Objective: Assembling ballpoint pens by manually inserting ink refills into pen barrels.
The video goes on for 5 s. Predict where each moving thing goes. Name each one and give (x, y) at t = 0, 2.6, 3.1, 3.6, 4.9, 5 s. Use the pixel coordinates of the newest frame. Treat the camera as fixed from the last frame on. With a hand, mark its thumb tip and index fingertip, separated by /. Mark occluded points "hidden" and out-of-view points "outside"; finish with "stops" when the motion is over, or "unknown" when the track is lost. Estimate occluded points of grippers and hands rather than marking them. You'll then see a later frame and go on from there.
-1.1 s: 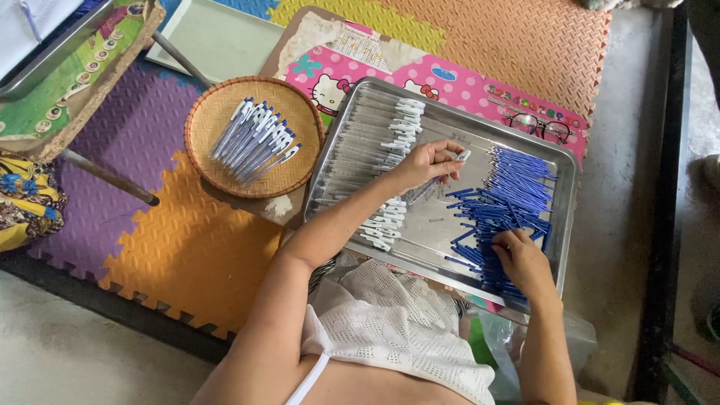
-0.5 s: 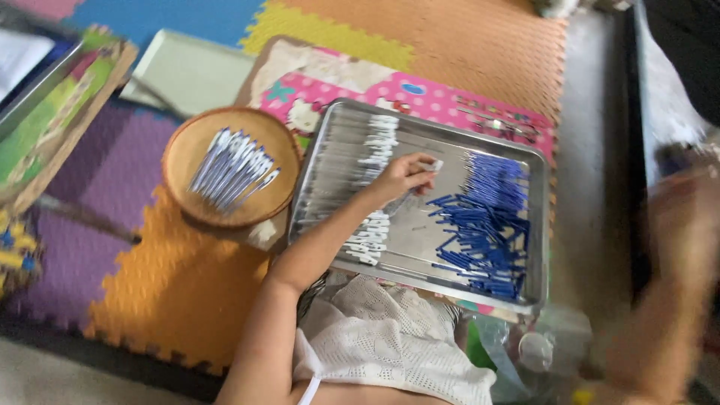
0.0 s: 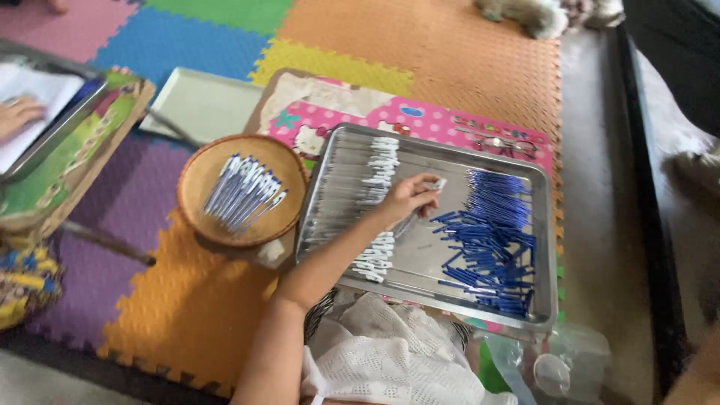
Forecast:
clear pen barrel with white clip: (415, 209) (449, 220) (432, 228) (435, 232) (448, 245) (441, 246)
dark blue pen plunger: hidden (659, 236) (483, 205) (470, 216) (461, 225) (455, 220)
left hand: (437, 192)/(441, 178) (463, 224)/(478, 199) (442, 235)/(453, 222) (442, 239)/(452, 224) (443, 268)/(452, 269) (441, 266)/(451, 267)
right hand: (618, 150)/(616, 132) (661, 245)/(650, 228) (491, 199)/(479, 183) (479, 205)/(464, 206) (479, 234)/(456, 208) (480, 233)/(461, 203)

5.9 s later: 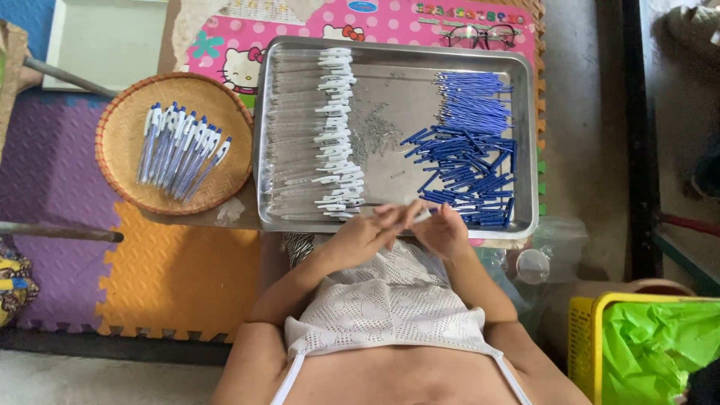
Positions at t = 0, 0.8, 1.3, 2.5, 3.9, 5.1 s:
clear pen barrel with white clip: (405, 222) (396, 223) (139, 140) (150, 139) stops
dark blue pen plunger: (433, 211) (433, 205) (151, 103) hidden hidden hidden
thin blue ink refill: hidden hidden hidden hidden (493, 97) (427, 106)
left hand: (398, 225)/(405, 221) (387, 230)/(400, 222) (158, 140)/(152, 136) (388, 108)/(383, 96) (390, 114)/(390, 106) (389, 110)/(391, 102)
right hand: (439, 206)/(398, 221) (404, 224)/(408, 199) (426, 207)/(423, 187) (411, 218)/(405, 208) (482, 91)/(483, 90) (445, 104)/(433, 108)

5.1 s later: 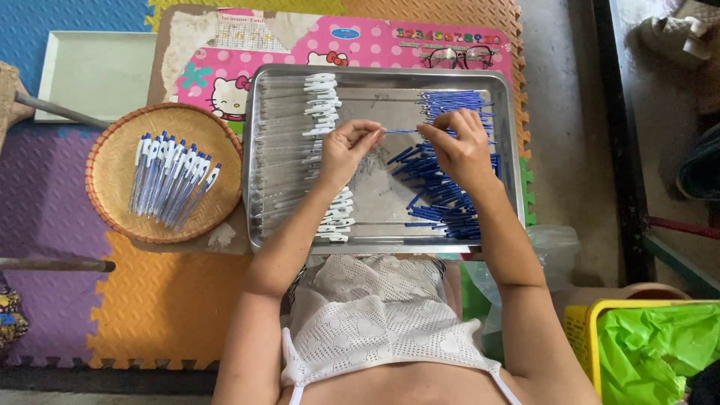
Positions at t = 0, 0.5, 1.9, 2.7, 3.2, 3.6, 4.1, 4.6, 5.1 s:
thin blue ink refill: (414, 130) (407, 152) (424, 137) (421, 144) (404, 162) (373, 177) (377, 175) (373, 171) (368, 167)
clear pen barrel with white clip: hidden hidden (296, 134) (347, 138) (360, 162) (368, 177) (375, 175) (395, 183) (367, 158)
small metal spring: (381, 130) (380, 148) (399, 127) (399, 136) hidden hidden hidden hidden hidden
left hand: (378, 135)/(379, 127) (395, 158)/(389, 125) (322, 133)/(313, 129) (363, 136)/(360, 127) (373, 163)/(378, 158) (381, 181)/(387, 172) (386, 180)/(392, 170) (405, 189)/(413, 173) (357, 148)/(375, 137)
right hand: (431, 128)/(420, 133) (402, 159)/(387, 151) (415, 136)/(406, 127) (416, 142)/(407, 134) (412, 165)/(413, 163) (417, 170)/(421, 169) (413, 171)/(417, 171) (466, 143)/(420, 119) (440, 171)/(441, 164)

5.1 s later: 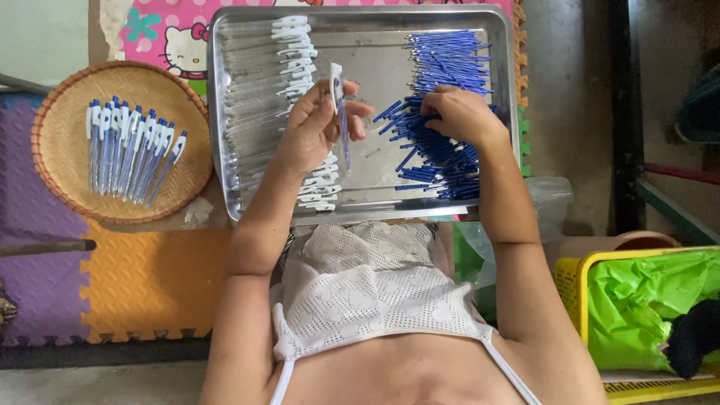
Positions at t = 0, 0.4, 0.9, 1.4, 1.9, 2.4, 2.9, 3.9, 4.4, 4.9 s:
thin blue ink refill: (343, 126) (362, 154) (381, 171) (355, 124) hidden hidden hidden hidden hidden hidden
clear pen barrel with white clip: (342, 115) (362, 141) (383, 160) (357, 116) (354, 111) (370, 140) (371, 147) (380, 132) (382, 141) (380, 135)
dark blue pen plunger: hidden hidden (423, 111) (424, 102) (404, 105) (428, 101) (414, 114) (400, 103) (409, 110) (401, 104)
left hand: (329, 103)/(350, 88) (352, 118)/(382, 112) (369, 135)/(411, 130) (359, 100)/(379, 92) (384, 120)/(381, 112) (391, 143)/(406, 140) (394, 146)/(408, 145) (387, 148)/(401, 162) (391, 152)/(400, 167) (389, 145)/(397, 158)
right hand: (429, 125)/(430, 116) (426, 118)/(427, 112) (424, 115)/(423, 108) (420, 121)/(423, 96) (409, 104)/(402, 96) (436, 99)/(431, 89) (420, 107)/(412, 104) (405, 125)/(385, 91) (413, 106)/(410, 102) (402, 110)/(394, 101)

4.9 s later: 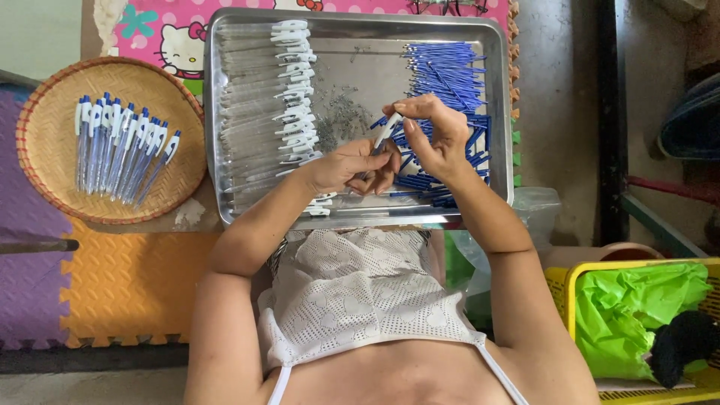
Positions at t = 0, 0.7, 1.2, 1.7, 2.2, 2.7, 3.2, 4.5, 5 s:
clear pen barrel with white clip: (379, 142) (378, 145) (380, 123) (395, 130) (391, 123) (398, 129) (395, 130) (386, 194) (81, 135)
dark blue pen plunger: (401, 111) (397, 116) (396, 93) (411, 105) (407, 91) hidden hidden (410, 167) (82, 91)
left hand: (387, 151)/(395, 165) (388, 153)/(394, 166) (386, 134)/(393, 141) (389, 142)/(394, 157) (391, 147)/(387, 140) (403, 143)/(396, 159) (402, 145)/(410, 136) (381, 208)/(397, 191) (121, 150)/(112, 141)
right hand: (401, 117)/(394, 109) (399, 130)/(390, 110) (367, 123)/(363, 120) (418, 97)/(388, 129) (377, 125)/(378, 101) (432, 82)/(390, 124) (422, 84)/(393, 101) (369, 198)/(364, 155) (419, 182)/(418, 157)

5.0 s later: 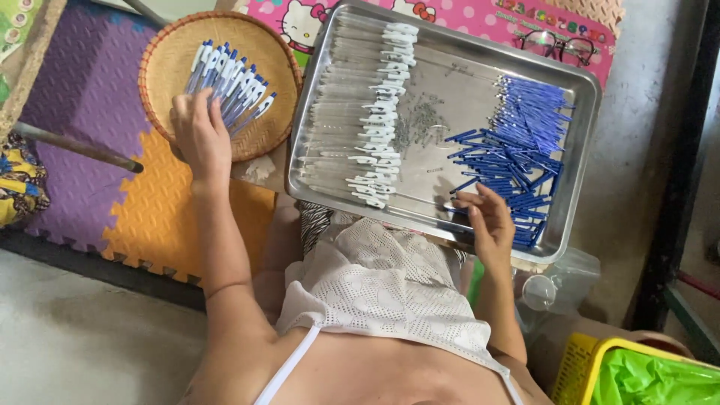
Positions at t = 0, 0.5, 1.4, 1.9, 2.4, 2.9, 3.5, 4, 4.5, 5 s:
thin blue ink refill: hidden hidden hidden hidden hidden (538, 126) (481, 103) (477, 105) (475, 120) (473, 120)
small metal spring: hidden hidden hidden hidden hidden hidden (450, 87) (449, 92) (457, 113) (452, 116)
left hand: (220, 101)/(215, 92) (274, 93)/(267, 70) (426, 120)/(431, 118) (443, 116)/(446, 111) (441, 110)/(448, 105) (445, 108)/(450, 108) (443, 90)/(448, 80) (441, 89)/(451, 83) (453, 111)/(457, 97) (462, 121)/(458, 111)
right hand: (472, 207)/(479, 184) (460, 208)/(460, 190) (479, 156)/(474, 143) (467, 134)/(464, 129) (504, 153)/(502, 139) (537, 137)/(538, 122) (498, 112)/(492, 105) (496, 113)/(488, 107) (489, 124)/(484, 119) (492, 118)/(469, 111)

